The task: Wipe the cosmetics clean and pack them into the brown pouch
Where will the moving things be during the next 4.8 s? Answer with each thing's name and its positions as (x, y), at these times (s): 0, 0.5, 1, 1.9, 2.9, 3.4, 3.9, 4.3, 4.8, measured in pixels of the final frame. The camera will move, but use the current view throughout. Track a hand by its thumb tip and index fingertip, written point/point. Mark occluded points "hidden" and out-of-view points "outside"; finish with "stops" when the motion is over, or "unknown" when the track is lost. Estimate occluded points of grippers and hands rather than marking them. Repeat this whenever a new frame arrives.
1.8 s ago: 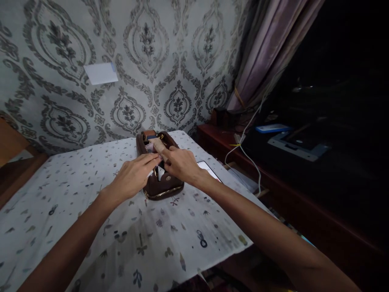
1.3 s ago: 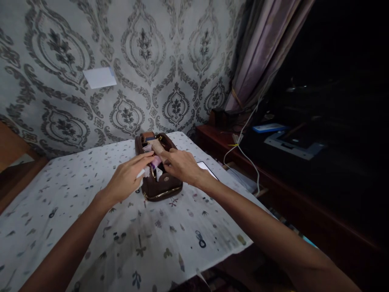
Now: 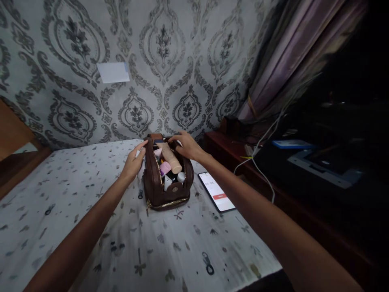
white wipe: (139, 156) (134, 164) (136, 168) (136, 169) (138, 167) (138, 162) (139, 163) (139, 166) (142, 177)
left hand: (144, 148)/(148, 141) (141, 153)/(144, 145) (140, 152)/(144, 146) (140, 153)/(144, 147) (140, 153)/(144, 148) (146, 153)/(147, 144) (147, 153)/(148, 143) (147, 155)/(147, 145) (148, 162)/(149, 151)
right hand: (176, 147)/(169, 140) (166, 140)/(166, 141) (168, 141)/(167, 142) (171, 140)/(166, 142) (168, 135)/(167, 135) unknown

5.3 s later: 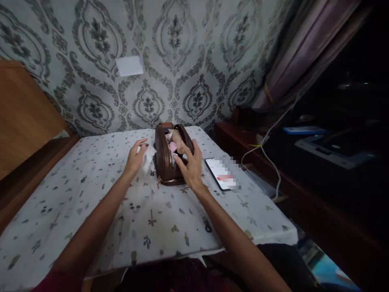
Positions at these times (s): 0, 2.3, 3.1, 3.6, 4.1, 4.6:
left hand: (146, 144)/(147, 140) (166, 114)/(166, 116) (176, 117)/(175, 110) (172, 134)/(179, 132) (179, 152)/(173, 156) (173, 152)/(171, 156)
right hand: (175, 155)/(179, 142) (176, 154)/(180, 144) (176, 154)/(180, 144) (177, 157)/(186, 141) (180, 159)/(191, 140) (195, 154)/(189, 144)

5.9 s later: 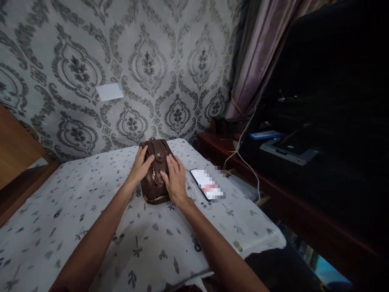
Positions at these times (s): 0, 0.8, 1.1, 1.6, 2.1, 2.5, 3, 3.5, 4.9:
left hand: (152, 156)/(147, 145) (152, 155)/(150, 147) (144, 139)/(144, 142) (148, 141)/(146, 144) (147, 136)/(145, 137) (146, 135)/(145, 136) (157, 137)/(155, 137) (159, 135)/(157, 135) (148, 140)/(146, 142)
right hand: (162, 170)/(165, 157) (148, 168)/(163, 154) (149, 170)/(163, 154) (150, 170)/(163, 155) (150, 170)/(162, 155) (150, 170)/(162, 155) (149, 171)/(163, 156) (149, 171)/(161, 156) (151, 171)/(155, 157)

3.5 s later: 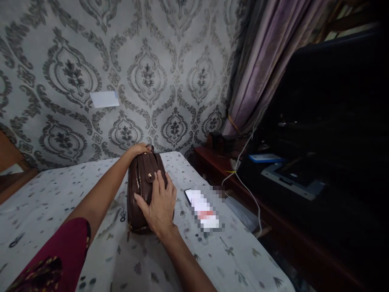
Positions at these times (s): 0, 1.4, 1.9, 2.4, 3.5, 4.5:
left hand: (153, 147)/(152, 146) (140, 153)/(138, 155) (139, 147)/(138, 151) unknown
right hand: (136, 193)/(153, 174) (139, 192)/(145, 176) stops

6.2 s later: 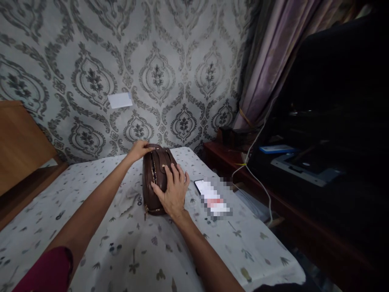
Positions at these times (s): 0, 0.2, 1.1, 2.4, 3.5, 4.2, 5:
left hand: (153, 148)/(147, 151) (152, 149)/(147, 152) (163, 151)/(162, 150) (151, 151)/(147, 153) (168, 150)/(165, 149) (170, 152)/(164, 152) (153, 152)/(148, 156)
right hand: (154, 181)/(164, 166) (153, 181)/(164, 166) (154, 181)/(164, 166) (154, 181)/(163, 166) (165, 179)/(166, 169) (163, 178)/(164, 169) (157, 181)/(158, 171)

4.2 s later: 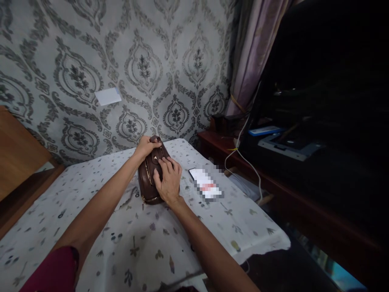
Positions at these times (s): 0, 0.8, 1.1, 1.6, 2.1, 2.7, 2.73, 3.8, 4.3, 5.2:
left hand: (162, 144)/(156, 145) (146, 146)/(141, 150) (146, 144)/(143, 151) (161, 147)/(159, 147) (161, 146)/(157, 148) (147, 152)/(145, 153) (147, 152)/(145, 153) (144, 147)/(143, 151) (142, 146)/(143, 149) (144, 150)/(144, 154)
right hand: (156, 169)/(157, 160) (151, 172)/(151, 162) (151, 172)/(151, 163) (153, 176)/(158, 164) (153, 176)/(157, 165) (150, 180)/(157, 165) (150, 180)/(157, 165) (151, 180)/(154, 165) stops

